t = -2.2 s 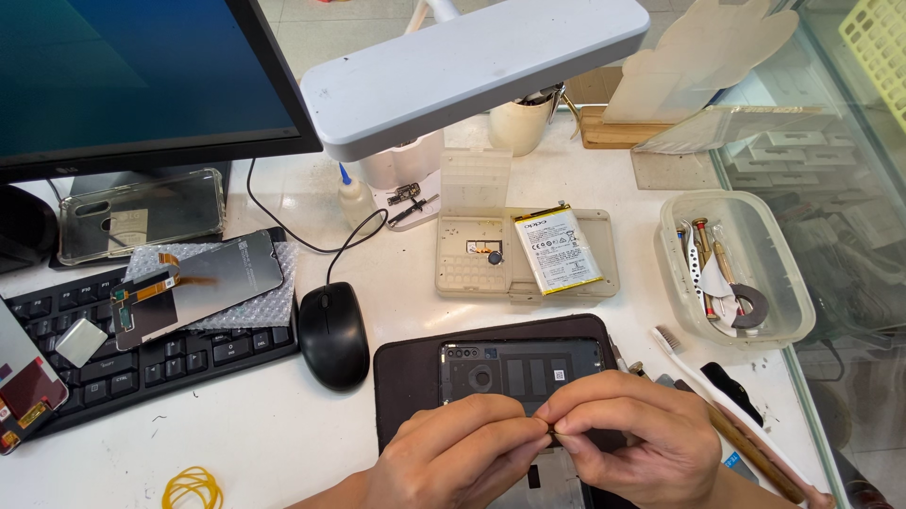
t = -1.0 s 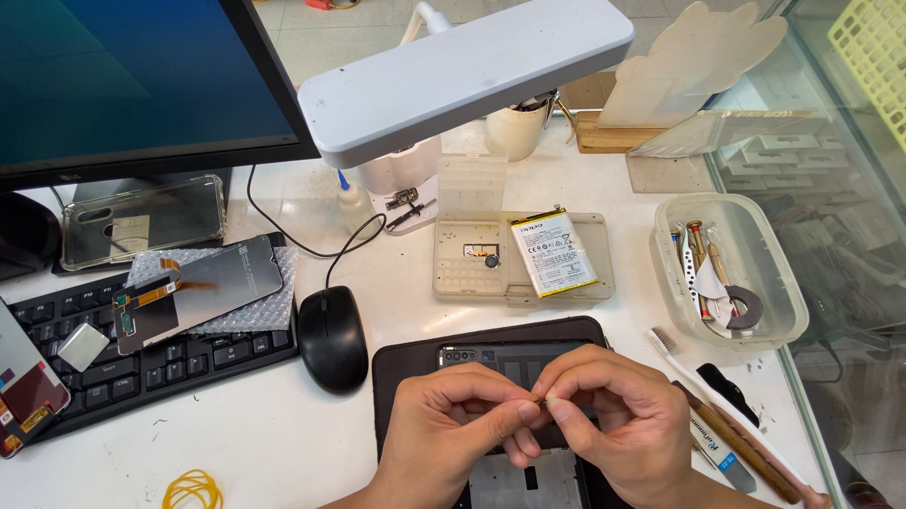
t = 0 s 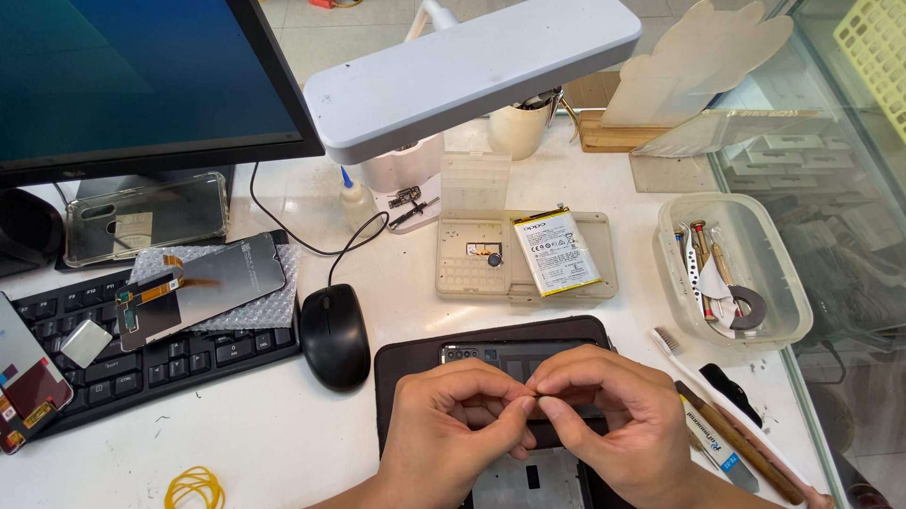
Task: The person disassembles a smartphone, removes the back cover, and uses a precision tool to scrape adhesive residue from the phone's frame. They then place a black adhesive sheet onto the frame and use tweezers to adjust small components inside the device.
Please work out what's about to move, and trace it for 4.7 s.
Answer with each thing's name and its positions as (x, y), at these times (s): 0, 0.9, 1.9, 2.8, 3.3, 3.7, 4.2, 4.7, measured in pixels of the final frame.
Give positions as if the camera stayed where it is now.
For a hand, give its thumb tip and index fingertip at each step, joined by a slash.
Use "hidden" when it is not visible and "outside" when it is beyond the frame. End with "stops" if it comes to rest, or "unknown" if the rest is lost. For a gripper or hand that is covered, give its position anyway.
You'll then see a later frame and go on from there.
tiny thin phone button strip: (537, 396) (548, 438) (539, 424) (507, 401) (504, 397) (506, 399) (503, 401) (510, 419)
left hand: (526, 406)/(529, 404) (543, 430)/(532, 417) (539, 445)/(529, 408) (481, 420)/(482, 405) (476, 407)/(474, 395) (474, 408)/(473, 398) (474, 405)/(473, 396) (482, 425)/(480, 413)
right hand: (546, 406)/(541, 390) (556, 432)/(556, 412) (556, 424)/(539, 415) (535, 406)/(529, 388) (537, 404)/(529, 388) (540, 407)/(529, 390) (532, 407)/(530, 391) (542, 433)/(537, 410)

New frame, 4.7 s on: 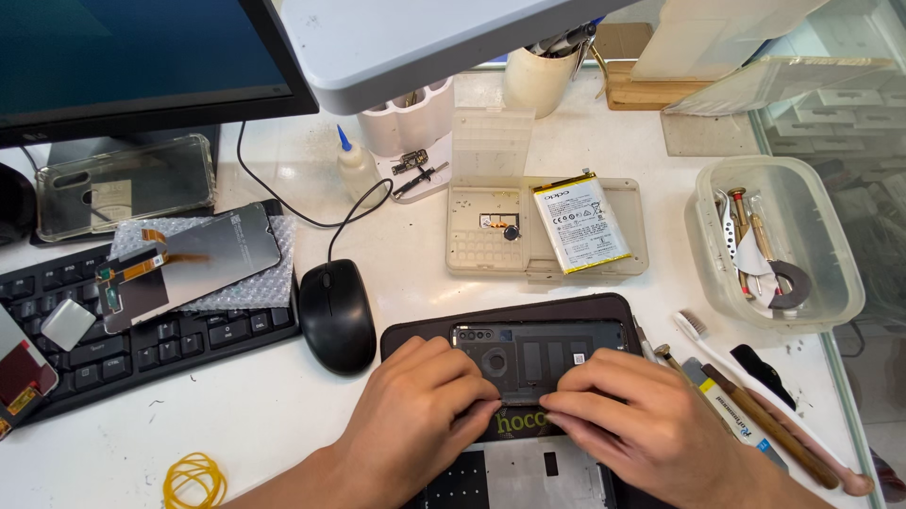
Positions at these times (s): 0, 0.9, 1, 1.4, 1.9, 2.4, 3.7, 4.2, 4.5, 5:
black phone back cover: (535, 361) (535, 361) (535, 361) (527, 361) (530, 360) (530, 360) (531, 360) (522, 347) (530, 344) (535, 349)
tiny thin phone button strip: (521, 407) (516, 403) (515, 403) (522, 399) (529, 412) (535, 432) (517, 402) (499, 394) (514, 390) (522, 396)
left hand: (490, 413)/(489, 400) (507, 423)/(501, 400) (505, 429)/(501, 395) (478, 414)/(476, 328) (529, 442)/(518, 408) (523, 429)/(528, 433) (471, 425)/(479, 326) (470, 417)/(486, 321) (473, 413)/(488, 324) (475, 418)/(490, 330)
right hand: (555, 422)/(551, 398) (527, 410)/(531, 400) (531, 406)/(537, 397) (541, 405)/(545, 395) (545, 415)/(551, 405) (533, 422)/(550, 415) (532, 407)/(533, 395) (525, 407)/(522, 387) (541, 403)/(539, 383) (547, 412)/(546, 394)

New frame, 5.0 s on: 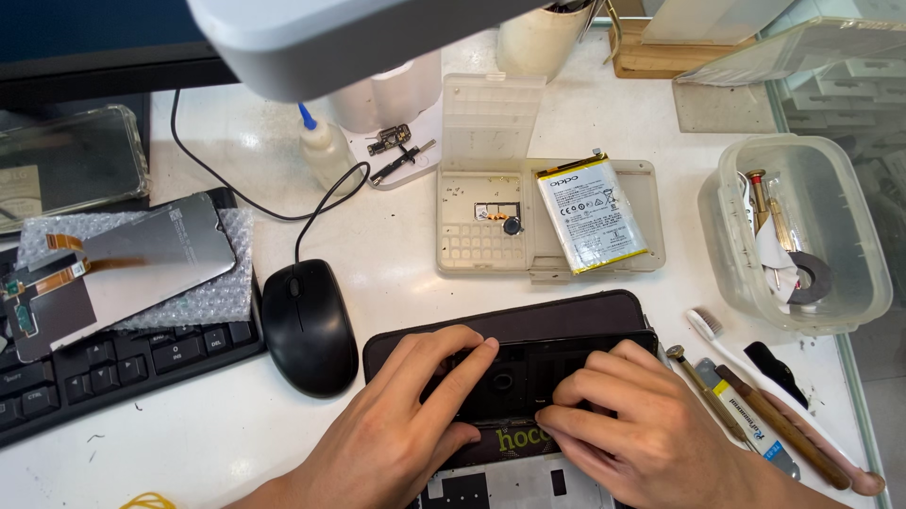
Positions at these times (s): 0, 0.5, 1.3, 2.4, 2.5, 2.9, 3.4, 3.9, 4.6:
black phone back cover: (544, 375) (537, 375) (537, 378) (525, 377) (527, 379) (525, 377) (536, 386) (548, 383) (540, 383)
right hand: (551, 437)/(551, 420) (550, 449)/(545, 429) (550, 445)/(548, 426) (553, 444)/(539, 419) (547, 441)/(527, 415) (548, 436)/(534, 420) (577, 419)/(570, 398) (618, 422)/(602, 392) (743, 383)/(745, 347)

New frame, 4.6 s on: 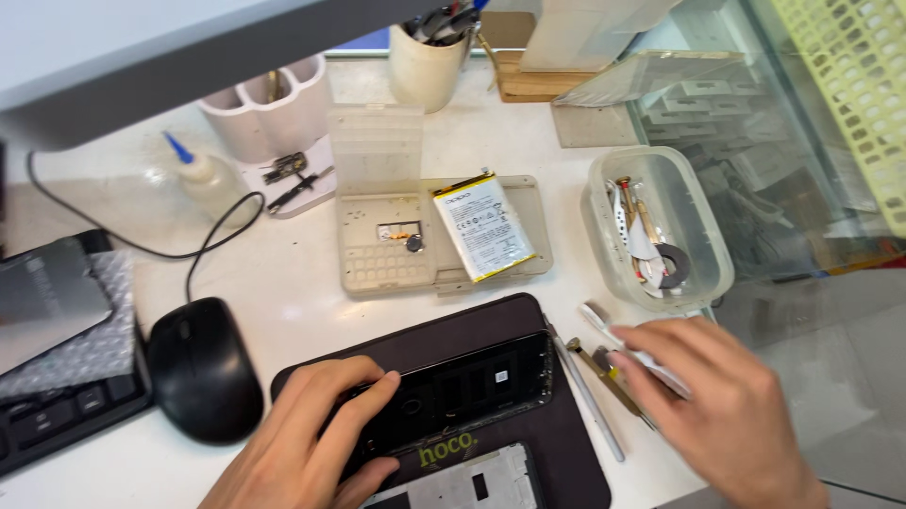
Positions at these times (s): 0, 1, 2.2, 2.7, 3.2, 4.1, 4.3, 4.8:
curved silver perforated tweezers: (621, 222) (621, 222) (477, 448) (474, 450) (463, 441) stops
left hand: (391, 467)/(389, 378) (386, 464)/(376, 368) (378, 498)/(381, 389) (379, 500)/(379, 392) (379, 500)/(379, 390) (376, 503)/(379, 389) (376, 499)/(390, 391) (399, 494)/(434, 447)
right hand: (627, 366)/(624, 333) (688, 285)/(689, 265) (529, 490)/(499, 456) (522, 491)/(491, 451) (513, 488)/(482, 444) (539, 467)/(491, 432) stops

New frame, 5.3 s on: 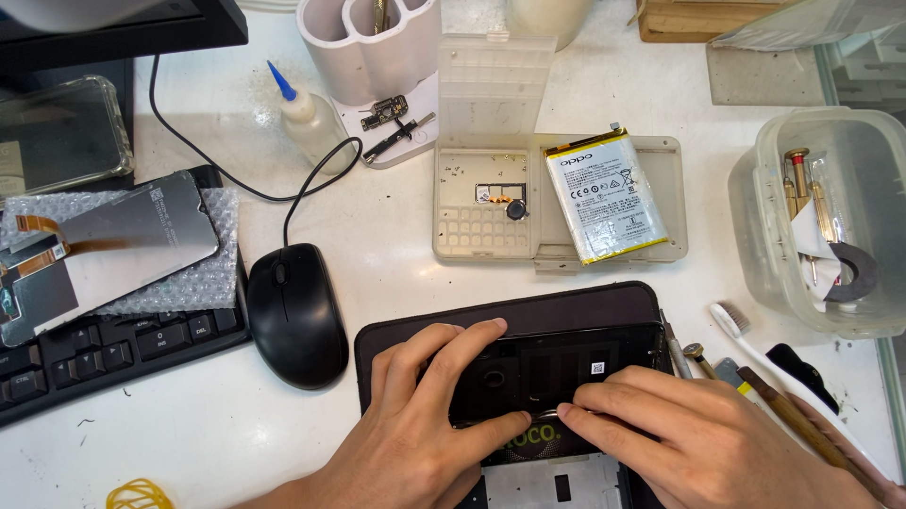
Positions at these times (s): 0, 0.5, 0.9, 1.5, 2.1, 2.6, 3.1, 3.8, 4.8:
curved silver perforated tweezers: (555, 416) (558, 414) (560, 418) (615, 437) (570, 427) stops
left hand: (486, 457)/(518, 431) (490, 458)/(519, 431) (491, 445)/(501, 410) (487, 448)/(510, 371) (493, 448)/(514, 376) (492, 450)/(513, 374) (493, 455)/(511, 375) (491, 454)/(512, 374) (490, 439)/(523, 432)
right hand: (635, 466)/(580, 411) (627, 455)/(581, 410) (608, 476)/(584, 421) (645, 469)/(621, 434) (617, 469)/(589, 430) (612, 480)/(588, 432) (613, 467)/(589, 426) (606, 461)/(590, 426) (615, 460)/(589, 425)

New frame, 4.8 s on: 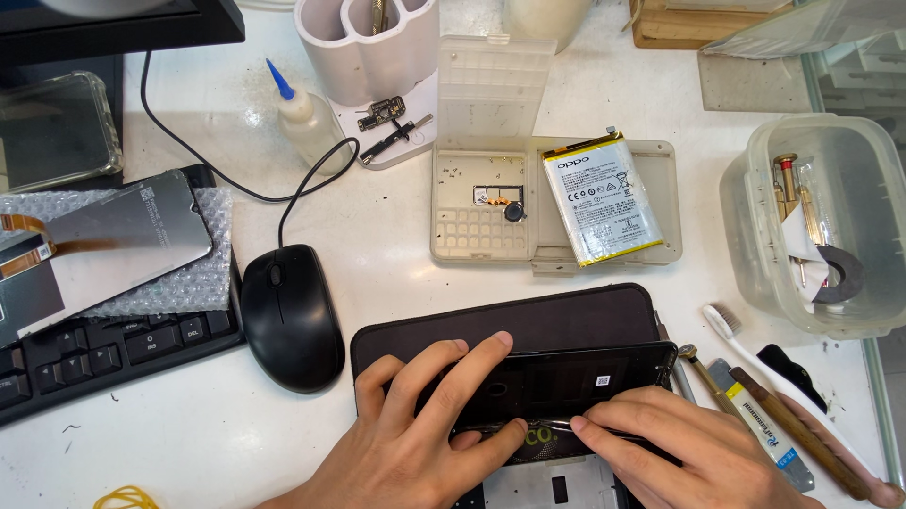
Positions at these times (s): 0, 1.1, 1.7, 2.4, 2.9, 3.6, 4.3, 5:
right hand: (611, 461)/(585, 426) (607, 452)/(584, 420) (606, 452)/(585, 421) (606, 448)/(586, 417) (603, 450)/(583, 419) (605, 450)/(584, 417) (599, 443)/(585, 412) (598, 443)/(587, 414)

